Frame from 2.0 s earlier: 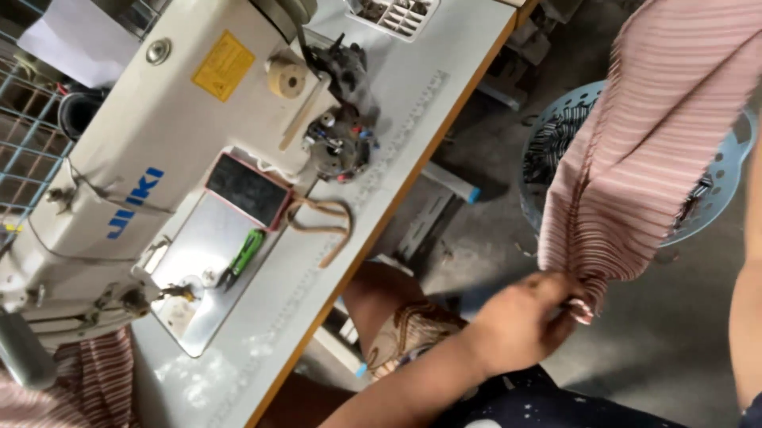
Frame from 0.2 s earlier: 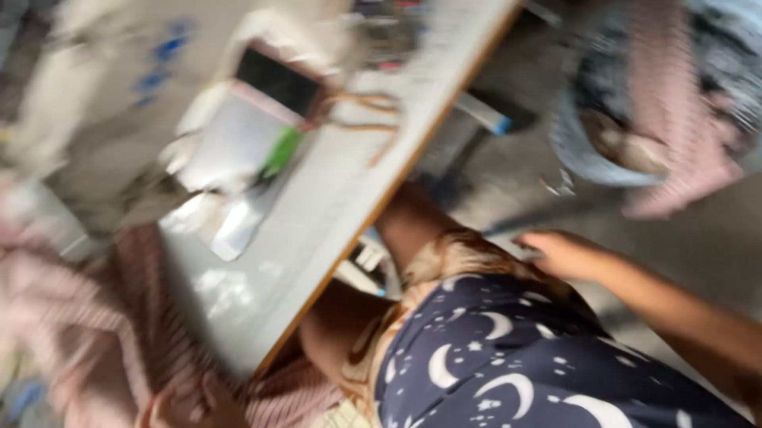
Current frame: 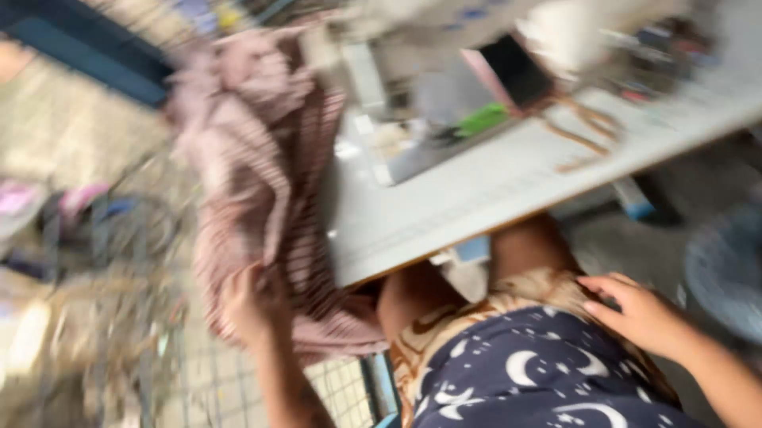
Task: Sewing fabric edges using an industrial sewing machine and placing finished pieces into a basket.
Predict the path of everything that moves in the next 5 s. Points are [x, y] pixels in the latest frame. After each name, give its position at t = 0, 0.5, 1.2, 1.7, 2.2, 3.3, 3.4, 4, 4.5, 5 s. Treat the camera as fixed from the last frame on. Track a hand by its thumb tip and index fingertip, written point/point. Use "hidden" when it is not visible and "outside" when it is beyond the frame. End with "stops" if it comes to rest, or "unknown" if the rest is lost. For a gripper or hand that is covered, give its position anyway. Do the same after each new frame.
red and white striped garment: [262, 238] [191, 301] [342, 301] [318, 280] [353, 236] [334, 352] [328, 360] [390, 394] [475, 289] [418, 213]
green thread snips: [476, 121] [476, 121] [476, 121] [472, 168] [628, 63] stops
left hand: [267, 268]/[257, 265] [251, 311]/[253, 299] [264, 255]/[248, 224] [252, 233]/[246, 212] [344, 252]/[359, 251] [271, 380]/[261, 400] [264, 389]/[256, 408] [361, 426]/[371, 399] unknown
right hand: [585, 306]/[575, 282] [348, 211]/[335, 207] [403, 281]/[391, 273] [496, 158]/[481, 153] [550, 138]/[548, 107] [397, 314]/[357, 318] [378, 348]/[348, 312] [417, 407]/[415, 391] [547, 312]/[526, 312] [449, 196]/[457, 193]

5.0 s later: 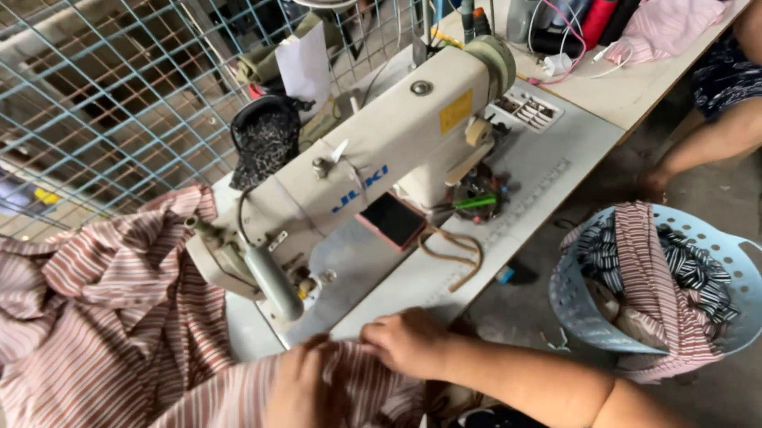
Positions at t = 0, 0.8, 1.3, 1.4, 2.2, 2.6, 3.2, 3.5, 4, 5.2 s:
red and white striped garment: [345, 386] [311, 411] [302, 398] [303, 397] [333, 375] [315, 386] [308, 380] [313, 381] [300, 381] [325, 422]
left hand: [342, 373]/[343, 342] [309, 363]/[316, 351] [307, 355]/[315, 345] [311, 353]/[317, 346] [348, 366]/[318, 339] [302, 347]/[283, 305] [295, 330]/[284, 293] [297, 332]/[285, 295] [292, 328]/[281, 291] [296, 301]/[289, 301]
right hand: [369, 351]/[376, 346] [382, 340]/[353, 342] [384, 345]/[358, 342] [384, 345]/[359, 341] [382, 345]/[359, 341] [351, 332]/[326, 324] [347, 330]/[323, 313] [352, 331]/[329, 316] [342, 335]/[321, 317] [389, 361]/[373, 334]

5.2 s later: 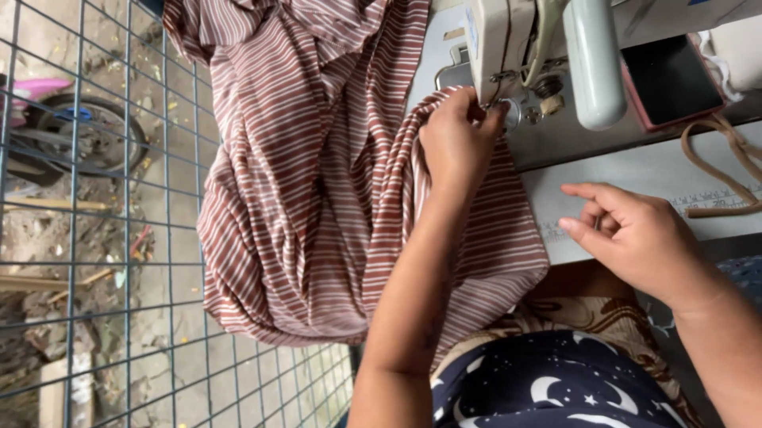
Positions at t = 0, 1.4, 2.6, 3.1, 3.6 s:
left hand: [500, 108]/[488, 105] [507, 164]/[500, 160] [503, 175]/[514, 151] [560, 217]/[557, 214] [557, 236]/[553, 226]
right hand: [568, 228]/[564, 192] [517, 114]/[494, 105] [574, 134]/[573, 147] [731, 144]/[724, 134] unknown

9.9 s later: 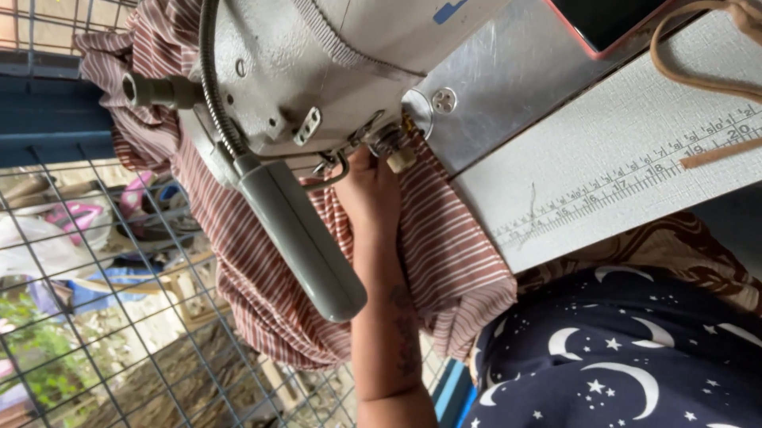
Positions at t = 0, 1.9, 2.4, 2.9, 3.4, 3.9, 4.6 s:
left hand: [380, 156]/[383, 159] [390, 155]/[386, 137] [392, 156]/[388, 141] [384, 167]/[383, 172] [401, 204]/[415, 193] [400, 205]/[407, 204] [397, 197]/[398, 186]
right hand: [664, 102]/[705, 113] outside/[429, 417] [424, 310]/[416, 305] [416, 280]/[407, 271] [398, 226]/[371, 204] [395, 228]/[381, 218] [405, 180]/[401, 176]

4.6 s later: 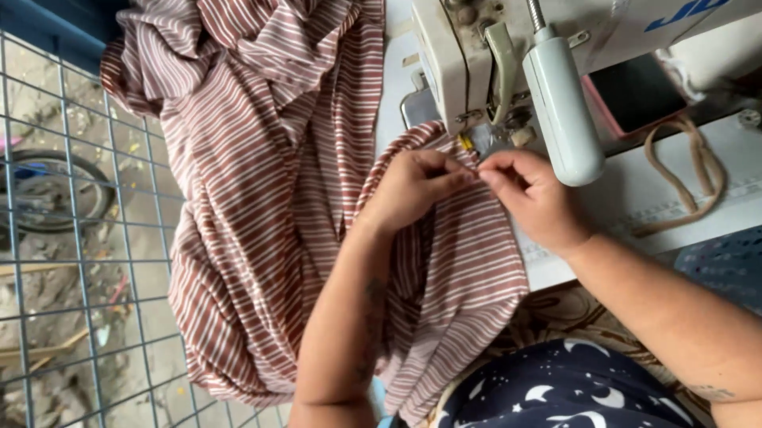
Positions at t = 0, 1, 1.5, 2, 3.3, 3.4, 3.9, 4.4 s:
left hand: [470, 179]/[471, 172] [474, 183]/[475, 183] [453, 148]/[443, 159] [451, 142]/[440, 147] [450, 142]/[439, 148] [447, 143]/[439, 149] [456, 143]/[451, 143] [460, 138]/[445, 144]
right hand: [481, 167]/[478, 163] [484, 187]/[477, 175] [491, 179]/[494, 176] [496, 175]/[500, 157] [495, 177]/[502, 162] [495, 177]/[501, 157] [497, 177]/[503, 161] [497, 169]/[511, 140]

